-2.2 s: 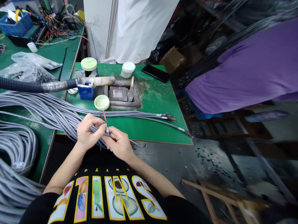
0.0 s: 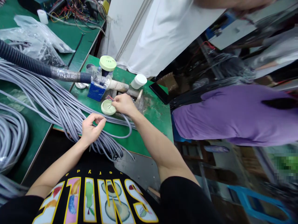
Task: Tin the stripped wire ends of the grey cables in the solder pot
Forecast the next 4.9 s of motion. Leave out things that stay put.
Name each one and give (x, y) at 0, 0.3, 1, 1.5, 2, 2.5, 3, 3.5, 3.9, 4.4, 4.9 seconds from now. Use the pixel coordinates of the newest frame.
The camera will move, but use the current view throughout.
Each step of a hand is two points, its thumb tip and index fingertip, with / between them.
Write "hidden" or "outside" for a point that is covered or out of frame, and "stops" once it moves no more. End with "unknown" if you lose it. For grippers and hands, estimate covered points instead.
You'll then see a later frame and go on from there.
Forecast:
grey cable with stripped wire ends: (129, 124) (137, 120) (135, 119) (133, 122) (130, 125) (138, 121) (136, 120) (140, 135) (133, 140) (129, 137) (129, 148)
left hand: (104, 119)/(104, 121) (104, 118)/(104, 121) (104, 118)/(104, 121) (104, 118)/(104, 121) (104, 119)/(104, 122) (104, 118)/(104, 121) (105, 118)/(105, 121) (115, 122)/(114, 119) (122, 121)/(119, 119) (127, 129)/(125, 122) (130, 149)/(131, 149)
right hand: (115, 103)/(112, 106) (135, 100)/(133, 104) (132, 101)/(131, 104) (117, 102)/(118, 106) (112, 105)/(111, 107) (133, 101)/(131, 105) (133, 102)/(131, 105) (130, 111)/(132, 118) (125, 123)/(121, 125) (128, 135)/(126, 118) (133, 136)/(125, 133)

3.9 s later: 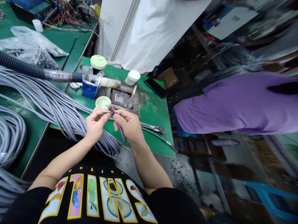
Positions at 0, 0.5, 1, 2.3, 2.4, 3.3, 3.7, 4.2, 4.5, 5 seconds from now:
grey cable with stripped wire ends: (122, 132) (119, 130) (117, 139) (107, 121) (109, 120) (121, 110) (126, 106) (132, 101) (131, 103) (140, 115)
left hand: (110, 114)/(109, 113) (115, 122)/(115, 116) (118, 139)/(121, 141) (108, 120)/(108, 123) (107, 117)/(110, 120) (111, 123)/(112, 121) (109, 122)/(111, 119) (109, 123)/(110, 112) (109, 123)/(110, 113) (109, 122)/(110, 116)
right hand: (112, 116)/(111, 119) (117, 127)/(116, 112) (118, 126)/(114, 126) (113, 128)/(104, 126) (113, 126)/(105, 123) (107, 101)/(104, 101) (113, 96)/(111, 97) (130, 89)/(127, 91) (128, 90)/(127, 91) (130, 104)/(126, 101)

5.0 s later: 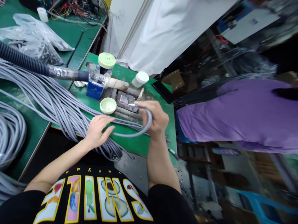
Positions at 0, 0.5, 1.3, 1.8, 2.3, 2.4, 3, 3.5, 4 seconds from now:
grey cable with stripped wire ends: (149, 122) (127, 149) (139, 154) (139, 154) (140, 126) (140, 122) (137, 119) (147, 136) (147, 144)
left hand: (113, 127)/(115, 120) (121, 132)/(121, 135) (130, 135)/(123, 136) (129, 131)/(125, 135) (120, 128)/(120, 131) stops
right hand: (139, 109)/(134, 106) (130, 156)/(127, 156) (126, 139)/(119, 131) (130, 129)/(127, 132) unknown

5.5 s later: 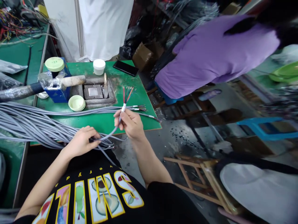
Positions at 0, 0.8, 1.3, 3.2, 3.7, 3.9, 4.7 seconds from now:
grey cable with stripped wire ends: (115, 129) (104, 140) (103, 139) (107, 113) (111, 109) (111, 109) (102, 115)
left hand: (99, 139)/(99, 140) (97, 118)/(93, 116) (94, 119)/(91, 122) (32, 145)/(46, 147) (73, 123)/(75, 125) stops
right hand: (121, 112)/(114, 116) (98, 131)/(98, 137) (97, 128)/(94, 130) (85, 97)/(87, 99) (100, 93)/(101, 97) (100, 94)/(101, 98) (79, 102)/(83, 106)

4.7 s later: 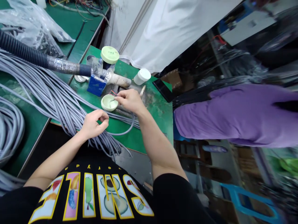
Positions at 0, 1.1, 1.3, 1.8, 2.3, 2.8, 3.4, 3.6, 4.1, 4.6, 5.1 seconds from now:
grey cable with stripped wire ends: (133, 123) (137, 118) (136, 117) (141, 119) (142, 140) (136, 143) (134, 161) (129, 161) (127, 159) (123, 157) (121, 153)
left hand: (105, 119)/(106, 122) (106, 119)/(107, 121) (106, 119)/(107, 122) (107, 118)/(108, 121) (137, 118)/(131, 114) (134, 125)/(131, 115) (143, 151)/(138, 153) (138, 146)/(132, 150) (138, 148)/(129, 147) (130, 145)/(124, 144) (123, 135)/(118, 134)
right hand: (115, 98)/(117, 103) (133, 98)/(134, 102) (132, 99)/(132, 103) (136, 99)/(136, 105) (133, 115)/(132, 120) (135, 126)/(132, 111) (144, 138)/(132, 135) (154, 128)/(143, 131) (128, 128)/(129, 135) (131, 125)/(132, 133) (130, 126)/(126, 129)

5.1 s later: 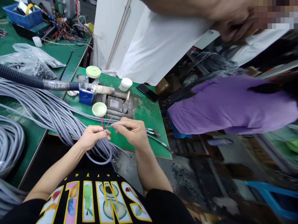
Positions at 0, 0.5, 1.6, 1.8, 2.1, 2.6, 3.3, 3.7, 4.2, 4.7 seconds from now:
grey cable with stripped wire ends: (109, 149) (110, 147) (110, 145) (109, 143) (117, 137) (121, 116) (117, 113) (122, 108) (118, 99) (118, 101)
left hand: (108, 133)/(107, 134) (103, 125)/(105, 127) (107, 131)/(109, 135) (102, 124)/(106, 127) (98, 118)/(102, 116) (80, 112)/(83, 111) (80, 111)/(84, 111) (76, 111)/(78, 108) (75, 109)/(74, 104) (76, 109)/(76, 105)
right hand: (114, 125)/(111, 128) (110, 135)/(101, 133) (100, 116)/(100, 119) (109, 122)/(105, 117) (109, 125)/(103, 121) (106, 104)/(103, 105) (100, 103)/(99, 105) (115, 94)/(113, 96) (124, 91)/(122, 92) (123, 93)/(121, 94)

